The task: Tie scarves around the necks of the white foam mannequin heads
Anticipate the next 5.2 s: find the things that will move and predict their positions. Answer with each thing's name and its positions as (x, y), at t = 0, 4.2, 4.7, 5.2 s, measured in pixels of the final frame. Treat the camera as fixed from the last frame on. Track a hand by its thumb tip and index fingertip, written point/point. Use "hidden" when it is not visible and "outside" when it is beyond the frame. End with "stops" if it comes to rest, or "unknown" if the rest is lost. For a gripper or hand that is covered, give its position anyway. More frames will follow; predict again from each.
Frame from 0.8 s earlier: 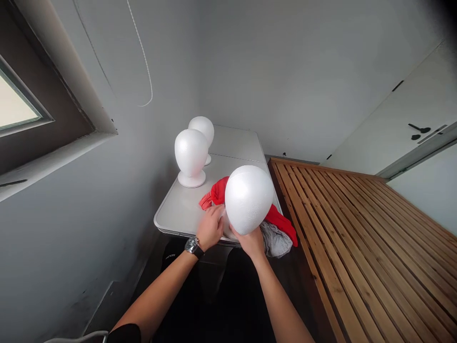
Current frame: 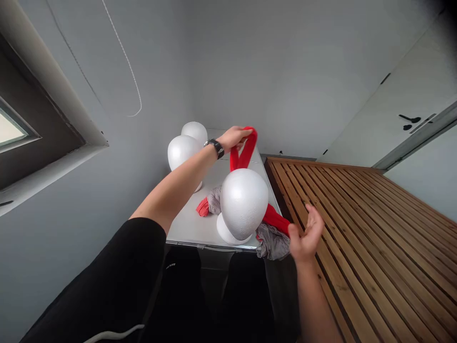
bright red scarf: (246, 152) (375, 165) (392, 160) (263, 189)

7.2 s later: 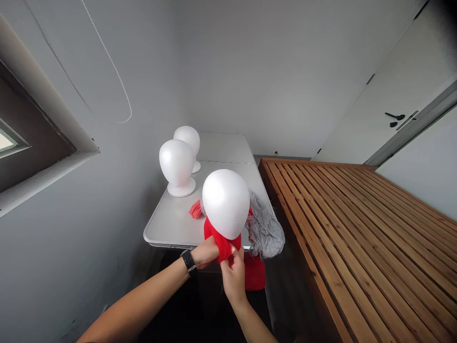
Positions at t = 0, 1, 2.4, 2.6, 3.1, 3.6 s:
white foam mannequin head: (226, 205) (226, 205) (226, 205) (226, 205) (210, 208) (211, 208)
bright red scarf: (225, 245) (226, 247) (210, 238) (205, 240) (213, 253) (225, 272)
left hand: (237, 254)/(238, 243) (209, 231)/(209, 224) (171, 218)/(175, 223) (171, 230)/(178, 231) (213, 300)/(204, 303) outside
right hand: (222, 253)/(222, 243) (246, 251)/(240, 255) (240, 250)/(238, 256) (236, 253)/(235, 255) (207, 236)/(221, 212) (207, 233)/(210, 220)

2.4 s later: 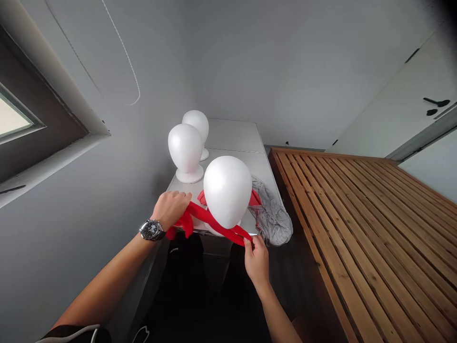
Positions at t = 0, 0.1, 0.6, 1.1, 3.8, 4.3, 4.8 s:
white foam mannequin head: (228, 194) (228, 194) (217, 196) (217, 196) hidden (264, 136) (262, 137)
bright red scarf: (216, 224) (212, 225) (217, 239) (226, 260) (245, 150) (234, 149) (234, 149)
gray scarf: (271, 213) (271, 213) (271, 213) (271, 213) (271, 213) (271, 213) (265, 197)
left hand: (180, 202)/(184, 207) (180, 213)/(187, 215) (220, 279)/(211, 281) outside (242, 149)/(239, 138) (196, 185)/(196, 183) (194, 172)/(184, 157)
right hand: (247, 237)/(244, 242) (243, 239)/(242, 241) (215, 221)/(230, 199) (215, 219)/(218, 206) unknown

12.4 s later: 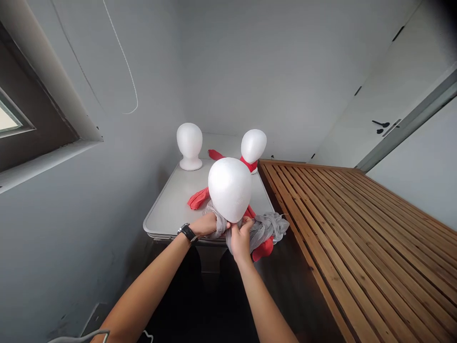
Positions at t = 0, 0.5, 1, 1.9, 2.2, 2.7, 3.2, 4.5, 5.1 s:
white foam mannequin head: (230, 192) (230, 192) (230, 192) (232, 191) (231, 195) (236, 200) (237, 199) (260, 163) (258, 165)
gray scarf: (250, 230) (246, 232) (233, 230) (223, 253) (236, 274) (236, 287) (234, 290) (235, 177) (239, 180)
left hand: (232, 230)/(232, 226) (230, 223)/(230, 223) (209, 216)/(209, 213) (233, 291)/(222, 298) outside/(235, 339) outside/(230, 341) (240, 329)/(232, 329) (223, 172)/(217, 165) (170, 227)/(170, 219)
right hand: (232, 219)/(237, 218) (220, 235)/(219, 234) (244, 232)/(243, 237) (217, 210)/(244, 184) (212, 207)/(248, 179) (222, 216)/(256, 193) (222, 218)/(258, 199) (251, 175)/(275, 163) (266, 200)/(292, 192)

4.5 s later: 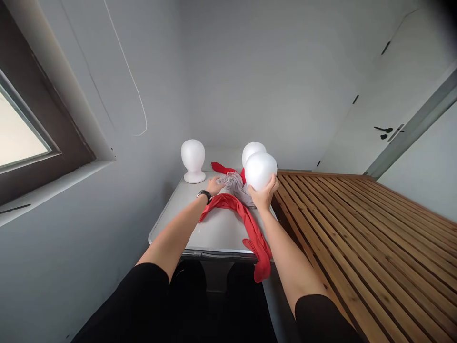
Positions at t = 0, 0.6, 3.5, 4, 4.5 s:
white foam mannequin head: (193, 160) (193, 160) (197, 154) (193, 160) (223, 202)
left hand: (225, 183)/(219, 177) (174, 239)/(173, 231) (201, 173)/(191, 168) (202, 201)/(195, 189) (226, 231)/(223, 214)
right hand: (252, 185)/(274, 173) (267, 210)/(293, 202) unknown

